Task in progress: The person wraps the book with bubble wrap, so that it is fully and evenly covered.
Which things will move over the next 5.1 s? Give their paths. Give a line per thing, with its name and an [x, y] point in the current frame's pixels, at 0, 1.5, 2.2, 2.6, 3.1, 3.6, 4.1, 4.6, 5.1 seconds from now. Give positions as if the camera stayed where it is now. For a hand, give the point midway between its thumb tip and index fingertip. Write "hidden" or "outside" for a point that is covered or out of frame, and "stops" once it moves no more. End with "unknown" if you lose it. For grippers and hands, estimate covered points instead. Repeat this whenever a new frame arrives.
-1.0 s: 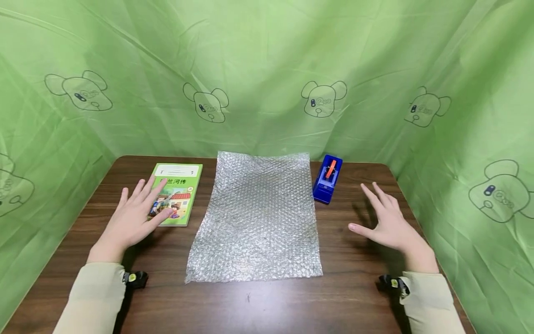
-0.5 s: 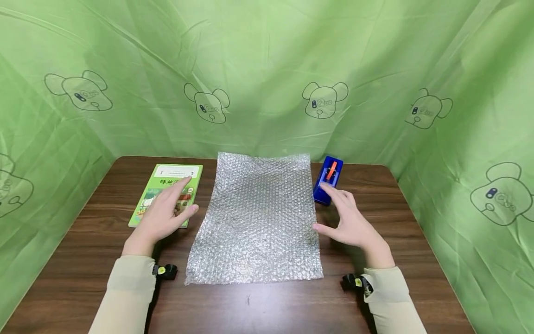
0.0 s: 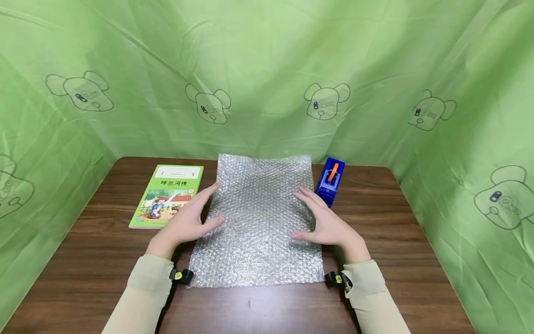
left hand: [218, 203] [222, 222] [215, 212] [215, 211] [216, 210] [229, 218] [231, 224] stops
right hand: [293, 215] [292, 228] [287, 229] [284, 229] [281, 226] [281, 227] [281, 229] [285, 227] [286, 220]

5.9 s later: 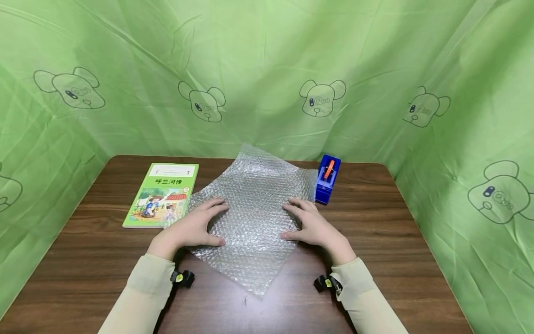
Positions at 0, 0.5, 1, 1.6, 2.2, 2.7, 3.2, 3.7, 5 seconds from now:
left hand: [224, 226] [224, 220] [225, 219] [225, 219] [224, 219] [224, 219] [224, 219] [221, 214] [142, 187]

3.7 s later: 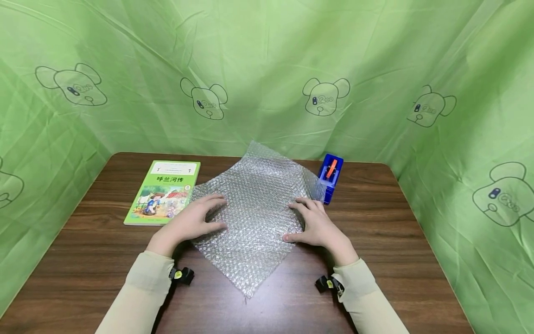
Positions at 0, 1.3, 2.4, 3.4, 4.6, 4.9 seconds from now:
green illustrated book: [164, 192] [166, 193] [167, 194] [163, 187] [126, 166] [151, 166]
left hand: [222, 213] [144, 185] [143, 191] [135, 183] [93, 172] [117, 171]

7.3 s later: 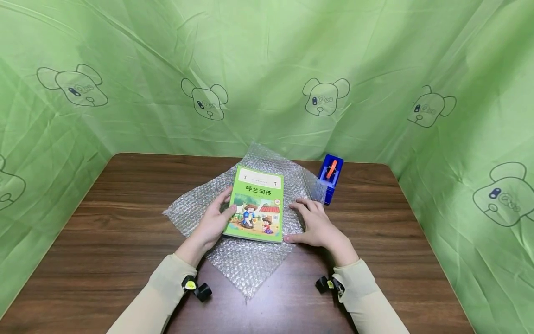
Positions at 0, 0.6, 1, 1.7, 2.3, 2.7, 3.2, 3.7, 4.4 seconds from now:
left hand: [231, 197] [231, 204] [231, 204] [231, 204] [230, 206] [234, 214] [237, 220] [241, 225] [240, 239]

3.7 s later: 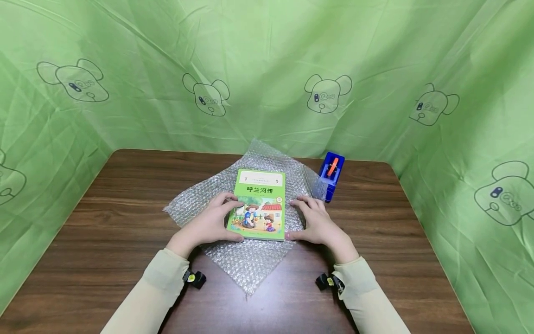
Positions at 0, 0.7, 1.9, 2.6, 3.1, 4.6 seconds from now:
left hand: [242, 223] [240, 236] [244, 228] [243, 216] [248, 223] [245, 220]
right hand: [287, 220] [287, 220] [281, 219] [275, 227] [276, 226] [271, 228]

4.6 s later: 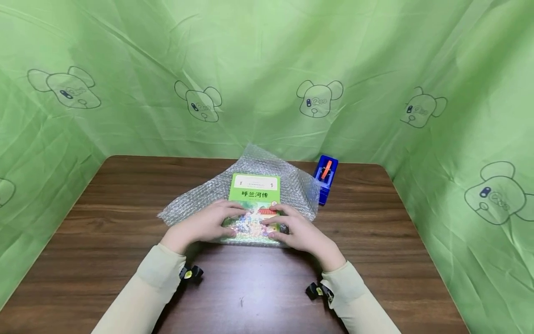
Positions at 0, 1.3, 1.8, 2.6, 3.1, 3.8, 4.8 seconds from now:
left hand: [239, 224] [238, 163] [245, 164] [247, 178] [248, 189] [247, 197] [253, 207]

